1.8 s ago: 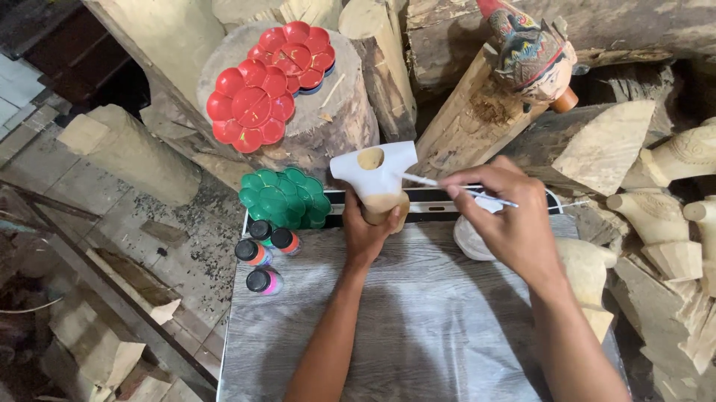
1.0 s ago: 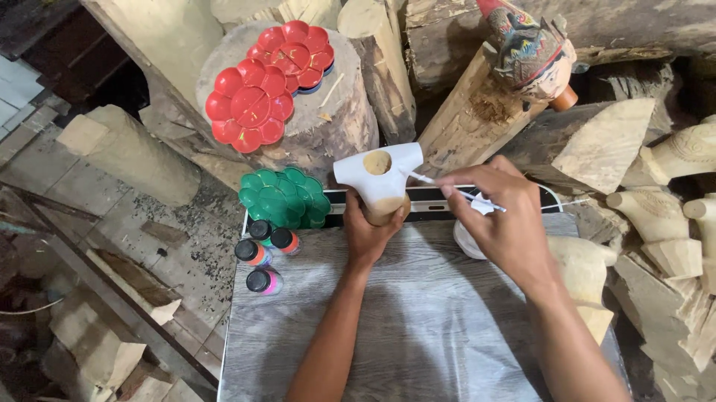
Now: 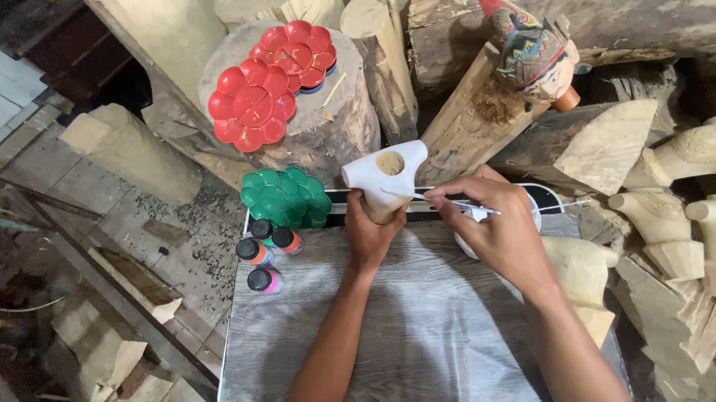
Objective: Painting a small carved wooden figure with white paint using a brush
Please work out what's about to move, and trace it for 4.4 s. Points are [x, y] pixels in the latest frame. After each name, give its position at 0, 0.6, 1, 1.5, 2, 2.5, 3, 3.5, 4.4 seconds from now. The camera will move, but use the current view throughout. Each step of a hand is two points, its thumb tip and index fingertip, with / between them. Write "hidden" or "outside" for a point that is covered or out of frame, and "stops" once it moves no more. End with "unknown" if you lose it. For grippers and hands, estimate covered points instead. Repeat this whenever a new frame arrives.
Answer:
thin white paintbrush: [447, 202] [449, 203] [462, 191] [457, 187] [452, 194] [458, 191] [476, 179] [482, 183] [484, 180]
right hand: [434, 201]/[428, 194] [433, 203]/[427, 196] [453, 193]/[444, 185] [452, 189]/[447, 184] [442, 194]/[436, 188] [448, 192]/[444, 185] [468, 178]/[462, 172] [470, 180]/[464, 173] [475, 177]/[466, 175]

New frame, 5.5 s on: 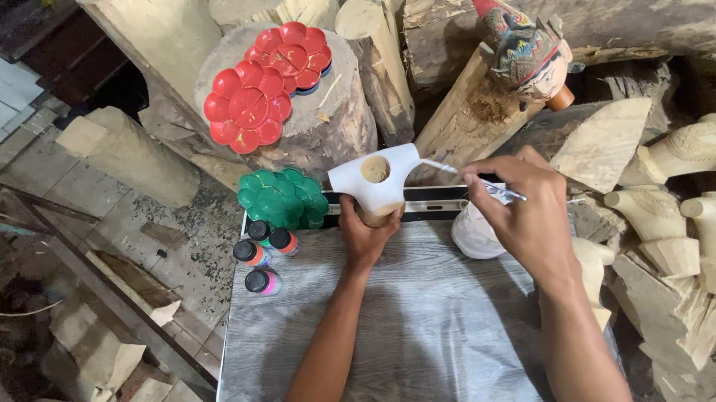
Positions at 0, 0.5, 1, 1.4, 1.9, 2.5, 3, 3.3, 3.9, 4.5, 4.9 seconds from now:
carved wooden torso figure, partly painted white: [376, 185] [375, 184] [376, 185] [380, 186] [384, 188] [393, 191] [394, 191] [388, 190] [384, 187] [377, 184] [372, 183]
thin white paintbrush: [472, 178] [468, 180] [470, 180] [475, 176] [478, 177] [487, 174] [490, 172] [473, 188] [479, 178] [435, 213] [455, 197]
right hand: [464, 177]/[461, 175] [460, 179]/[457, 177] [462, 178]/[455, 173] [462, 170]/[457, 170] [470, 172]/[464, 170] [481, 172]/[475, 168] [484, 171]/[480, 169] [463, 187]/[456, 184] [470, 175]/[466, 171] [423, 214]/[419, 207] [444, 199]/[438, 192]

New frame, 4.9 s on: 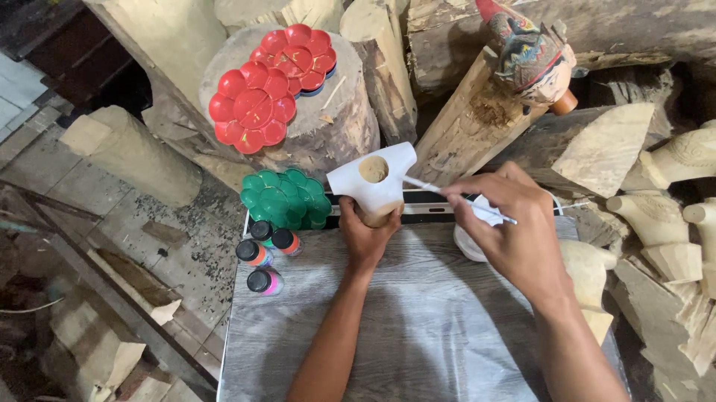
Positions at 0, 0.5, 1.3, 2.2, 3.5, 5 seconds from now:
left hand: [398, 212]/[363, 198] [402, 211]/[363, 191] [400, 211]/[362, 191] [404, 214]/[367, 194] [401, 213]/[366, 193] [399, 209]/[364, 182]

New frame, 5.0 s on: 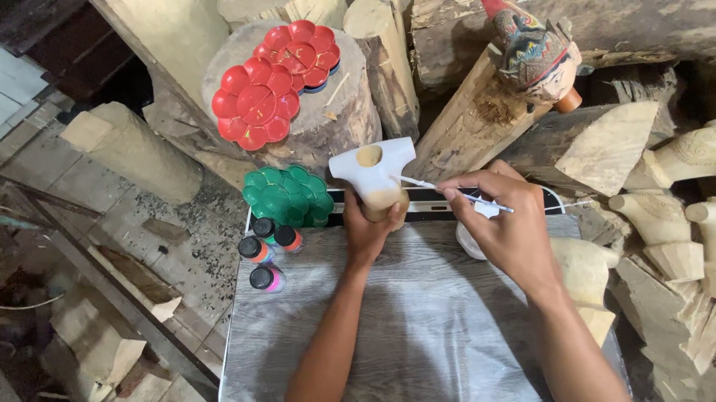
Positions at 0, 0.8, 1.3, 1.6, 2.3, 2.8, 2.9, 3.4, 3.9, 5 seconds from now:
thin white paintbrush: [453, 193] [432, 209] [422, 213] [434, 206] [421, 209] [427, 209] [422, 211] [437, 207] [445, 203] [461, 195]
right hand: [444, 192]/[438, 184] [424, 210]/[416, 202] [414, 210]/[408, 207] [423, 204]/[416, 199] [414, 209]/[407, 206] [419, 209]/[408, 208] [414, 210]/[405, 211] [422, 208]/[416, 207] [432, 205]/[424, 205] [449, 198]/[440, 194]

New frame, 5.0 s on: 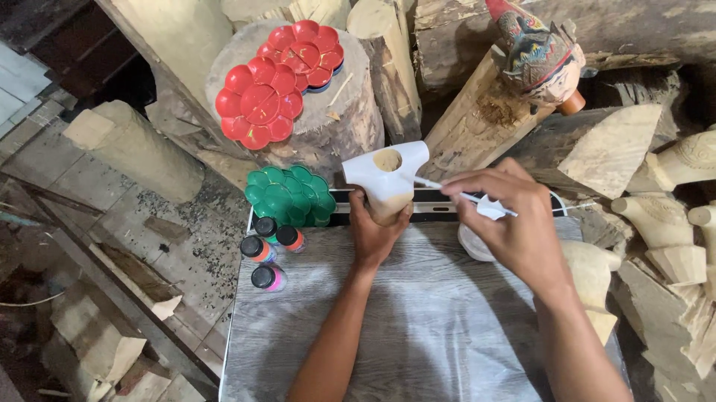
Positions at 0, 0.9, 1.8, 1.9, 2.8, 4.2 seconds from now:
carved wooden torso figure, partly painted white: [387, 181] [410, 189] [407, 188] [408, 188] [405, 188] [384, 184]
right hand: [452, 199]/[443, 194] [440, 204]/[431, 203] [451, 203]/[443, 204] [446, 204]/[439, 205] [460, 201]/[451, 201] [456, 192]/[447, 190]

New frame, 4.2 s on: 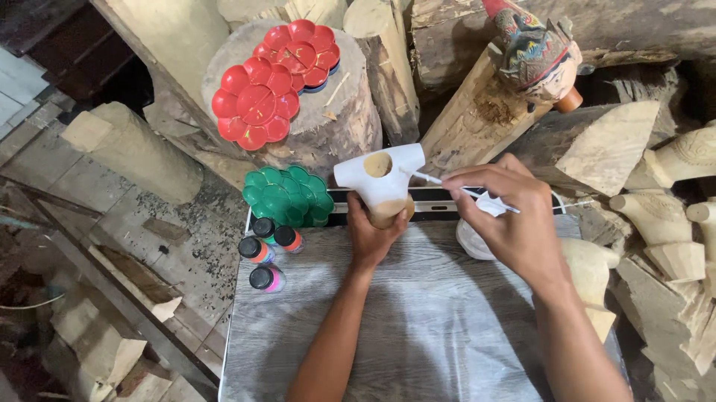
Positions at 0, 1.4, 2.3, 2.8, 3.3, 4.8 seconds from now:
carved wooden torso figure, partly painted white: [381, 183] [384, 181] [394, 180] [399, 183] [397, 179] [390, 176]
thin white paintbrush: [461, 190] [557, 200] [504, 213] [547, 175] [556, 179] [567, 181]
right hand: [452, 191]/[443, 189] [536, 206]/[536, 206] [491, 225]/[488, 221] [542, 166]/[539, 180] [547, 173]/[546, 201] [560, 172]/[550, 176]

